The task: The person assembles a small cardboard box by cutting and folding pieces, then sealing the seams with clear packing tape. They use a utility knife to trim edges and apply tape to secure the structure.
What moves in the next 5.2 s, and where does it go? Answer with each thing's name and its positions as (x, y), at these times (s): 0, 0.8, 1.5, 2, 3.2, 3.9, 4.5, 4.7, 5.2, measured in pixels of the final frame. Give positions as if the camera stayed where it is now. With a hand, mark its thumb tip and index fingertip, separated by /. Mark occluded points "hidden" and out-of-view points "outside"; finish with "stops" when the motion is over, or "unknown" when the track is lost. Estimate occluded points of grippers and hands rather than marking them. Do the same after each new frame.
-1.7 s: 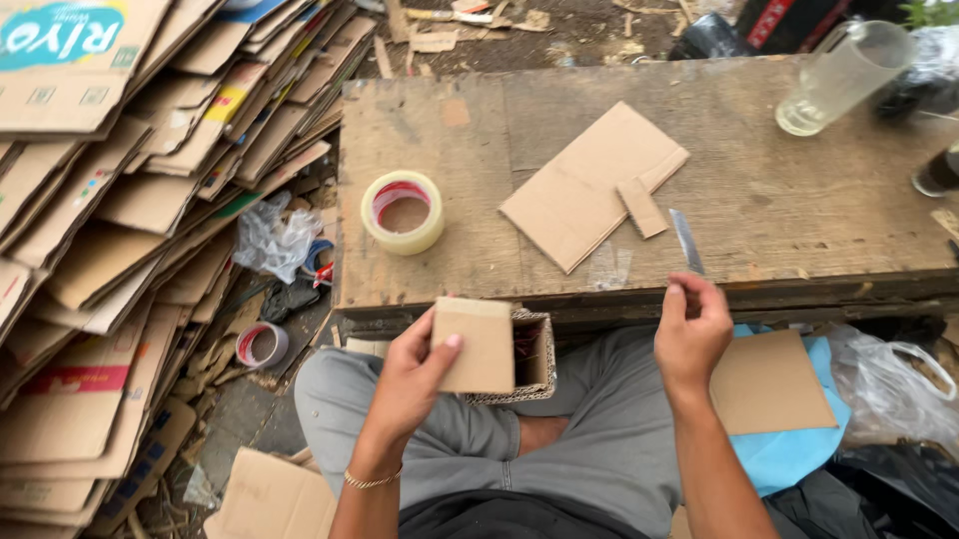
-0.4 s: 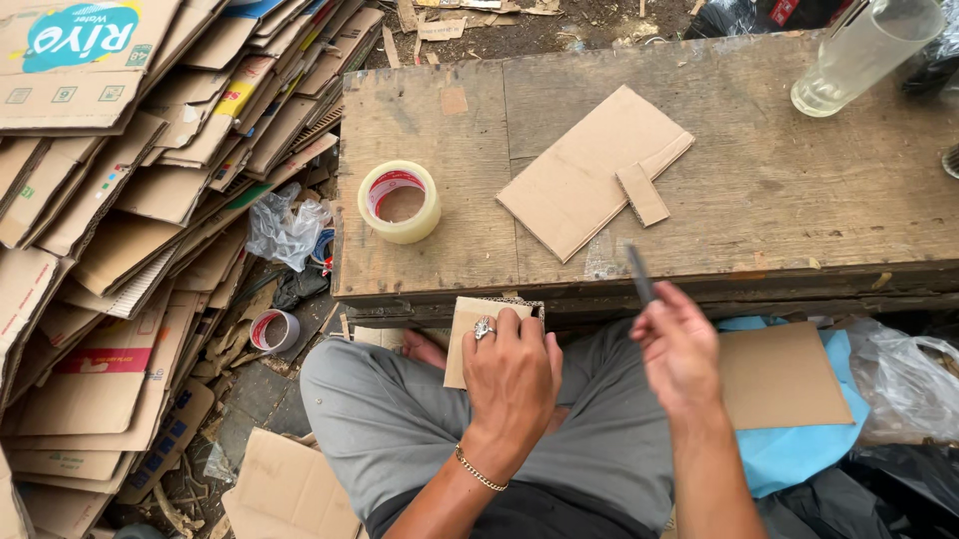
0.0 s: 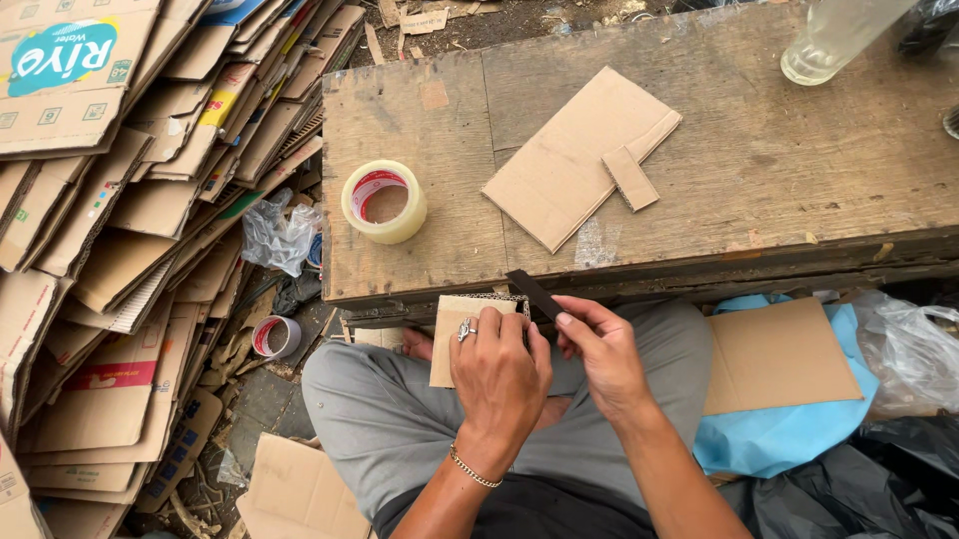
metal utility knife blade: (538, 296) (557, 305) (570, 321) (568, 321) (560, 324) (560, 297) (575, 303) (569, 306) (577, 309)
left hand: (535, 326)/(524, 330) (533, 326)/(523, 329) (533, 325)/(524, 330) (534, 325)/(524, 328) (534, 326)/(526, 328) (537, 328)/(529, 330) (539, 314)/(521, 310) (542, 323)/(526, 307) (542, 324)/(527, 296)
right hand: (562, 320)/(553, 301) (589, 319)/(579, 305) (604, 337)/(594, 320) (601, 335)/(592, 320) (589, 339)/(579, 326) (584, 319)/(577, 302) (603, 329)/(595, 311) stops

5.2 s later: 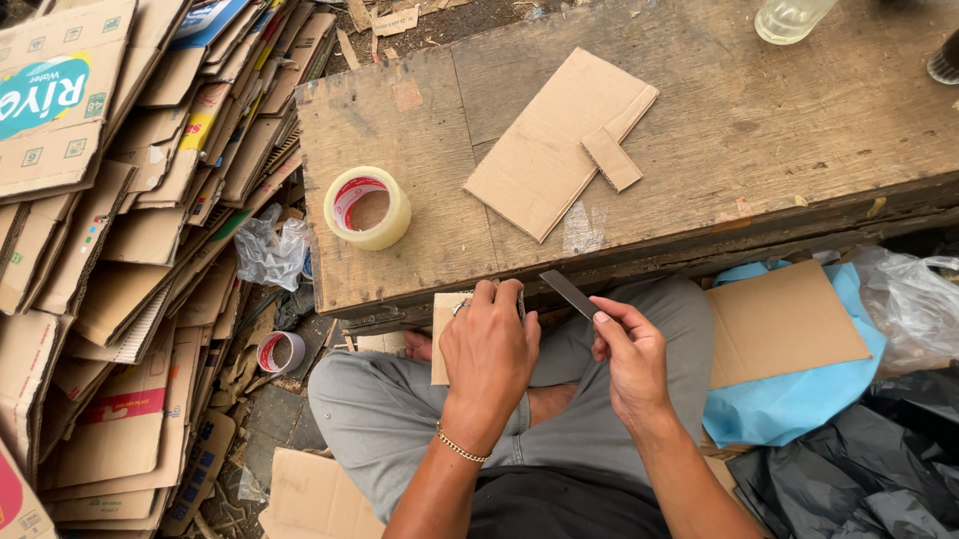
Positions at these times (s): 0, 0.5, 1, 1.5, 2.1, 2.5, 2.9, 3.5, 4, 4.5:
metal utility knife blade: (571, 296) (577, 296) (568, 300) (539, 299) (520, 293) (522, 291) (529, 295) (536, 306) stops
left hand: (533, 315)/(516, 289) (544, 314)/(512, 302) (528, 295)/(518, 298) (532, 302)/(520, 303) (534, 311)/(525, 309) (527, 318)/(533, 297) (528, 319)/(525, 318) (525, 313)/(529, 316) (514, 297)/(516, 296) (519, 302)/(516, 284)
right hand: (599, 315)/(591, 300) (603, 316)/(596, 301) (596, 319)/(587, 305) (567, 314)/(556, 300) (548, 305)/(535, 292) (546, 303)/(535, 294) (548, 306)/(535, 297) (554, 311)/(544, 300) stops

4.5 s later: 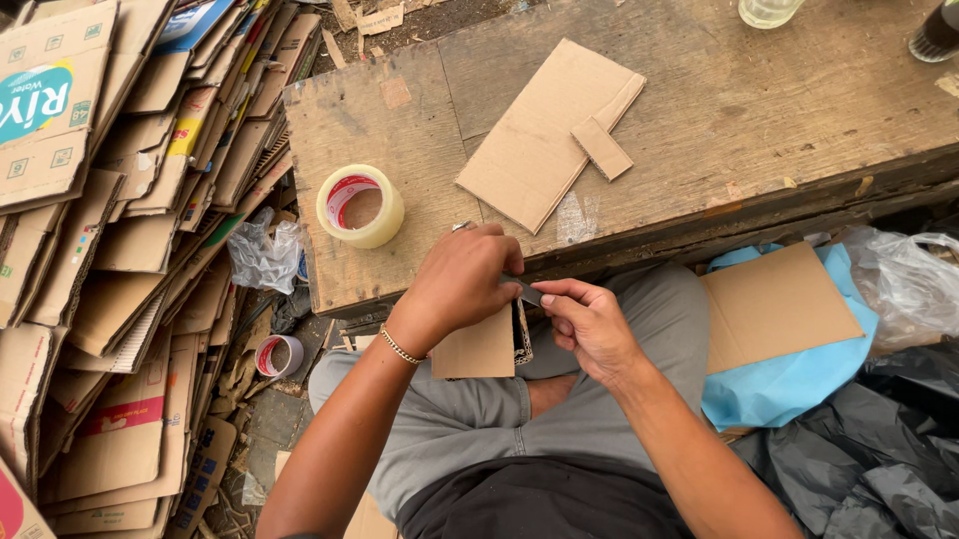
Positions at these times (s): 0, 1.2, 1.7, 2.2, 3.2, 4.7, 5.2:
metal utility knife blade: (524, 290) (533, 295) (529, 292) (551, 271) (545, 278) (510, 300) (495, 294)
left hand: (511, 291)/(508, 274) (523, 293)/(514, 291) (527, 293)/(519, 292) (552, 353)/(551, 343) (534, 310)/(517, 310) (510, 307)/(504, 308) (510, 308)/(502, 314)
right hand: (546, 300)/(536, 289) (551, 300)/(541, 290) (542, 295)/(531, 288) (576, 290)/(568, 275) (575, 295)/(565, 282) (538, 313)/(527, 303) (527, 304)/(517, 296)

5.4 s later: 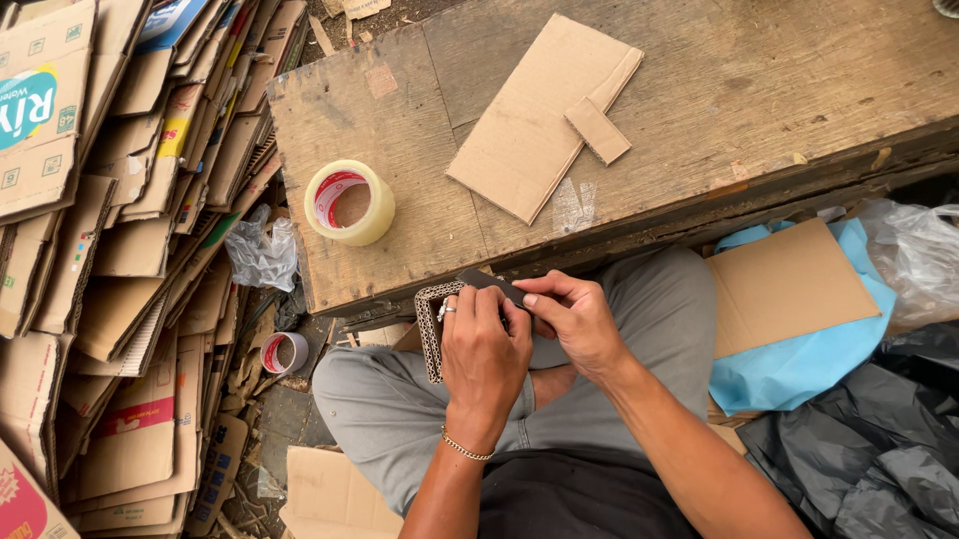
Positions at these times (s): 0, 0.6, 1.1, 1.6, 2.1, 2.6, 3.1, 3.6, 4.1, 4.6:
metal utility knife blade: (494, 287) (513, 290) (526, 277) (516, 291) (514, 314) (513, 290) (526, 302) (670, 176) (664, 176) (655, 167)
left hand: (510, 302)/(501, 305) (495, 306)/(490, 307) (538, 317)/(503, 308) (519, 313)/(512, 316) (510, 314)/(501, 314) (498, 314)/(490, 310) (528, 404)/(526, 392) (492, 410)/(487, 378) (415, 352)/(409, 344) (392, 346)/(387, 335)
right hand: (528, 298)/(518, 291) (547, 299)/(535, 289) (563, 291)/(551, 279) (553, 304)/(540, 292) (535, 315)/(522, 306) (549, 300)/(538, 289) (558, 317)/(550, 305) (667, 213)/(677, 209) (682, 200)/(693, 192) (660, 236)/(662, 224)

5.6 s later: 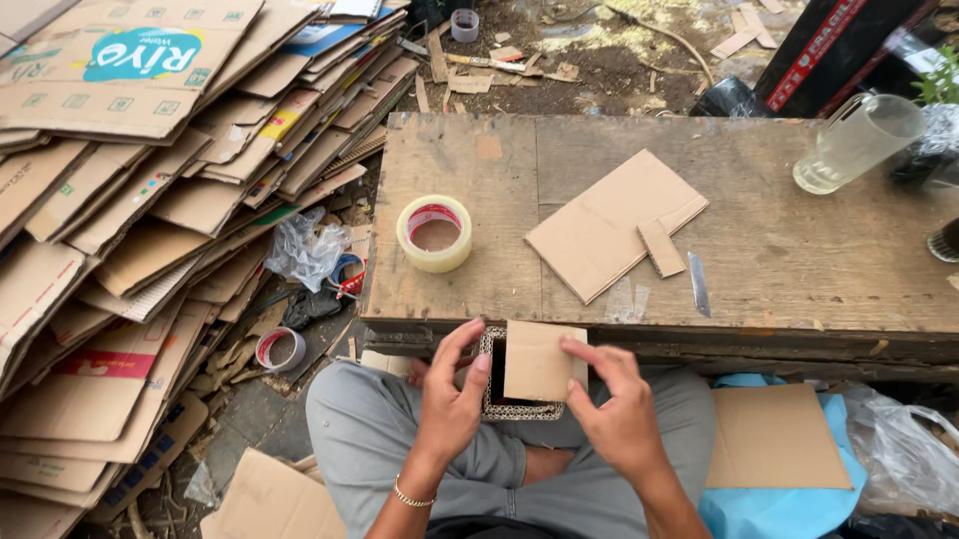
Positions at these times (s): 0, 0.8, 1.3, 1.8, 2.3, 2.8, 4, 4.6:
small square cardboard piece: (545, 361) (526, 362) (523, 367) (563, 367) (536, 373) (524, 364) (528, 359) (555, 349)
left hand: (483, 356)/(480, 324) (465, 337)/(491, 317) (497, 361)/(492, 314) (516, 410)/(513, 368) (493, 401)/(477, 315) (462, 356)/(493, 303) (478, 351)/(490, 297) (450, 347)/(485, 300)
right hand: (571, 382)/(571, 339) (534, 411)/(530, 351) (532, 404)/(569, 339) (599, 347)/(596, 323) (542, 372)/(547, 333) (516, 415)/(534, 335) (528, 406)/(558, 361) (556, 401)/(569, 321)

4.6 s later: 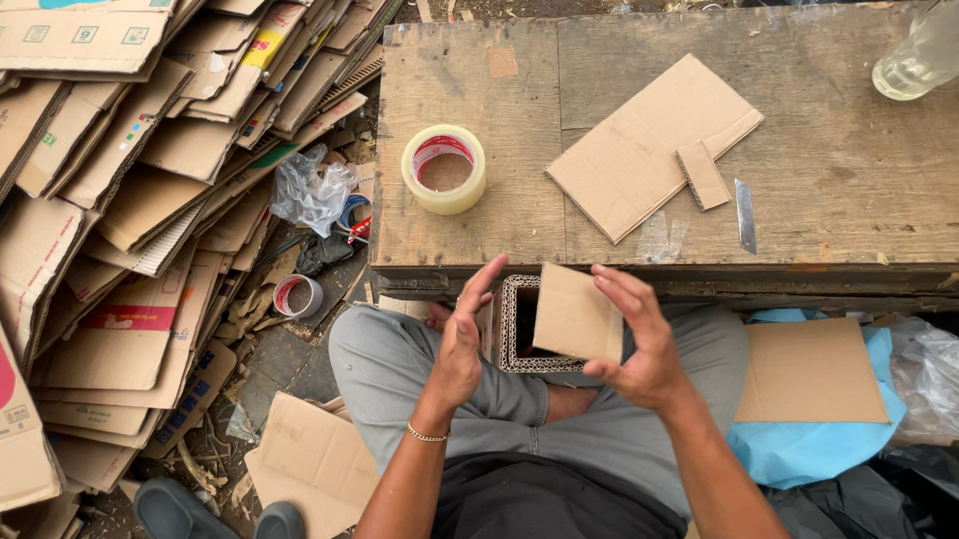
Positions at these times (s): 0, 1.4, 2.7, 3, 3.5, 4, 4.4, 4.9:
small square cardboard piece: (578, 314) (550, 325) (551, 339) stops
clear packing tape roll with red core: (444, 168) (444, 168) (445, 182) (440, 189) (596, 278) (628, 355) (691, 360) (631, 362)
left hand: (461, 318)/(499, 259) (546, 394)/(512, 266) (465, 214)/(487, 155) (459, 220)/(469, 168) (596, 274)/(563, 184) (544, 285)/(540, 286) (493, 311)/(499, 320) (469, 293)/(485, 319)
right hand: (580, 372)/(594, 282) (567, 388)/(590, 267) (644, 369)/(639, 302) (677, 383)/(677, 325) (550, 386)/(653, 293) (646, 398)/(653, 319) (658, 311)/(685, 312) (609, 331)/(633, 301)

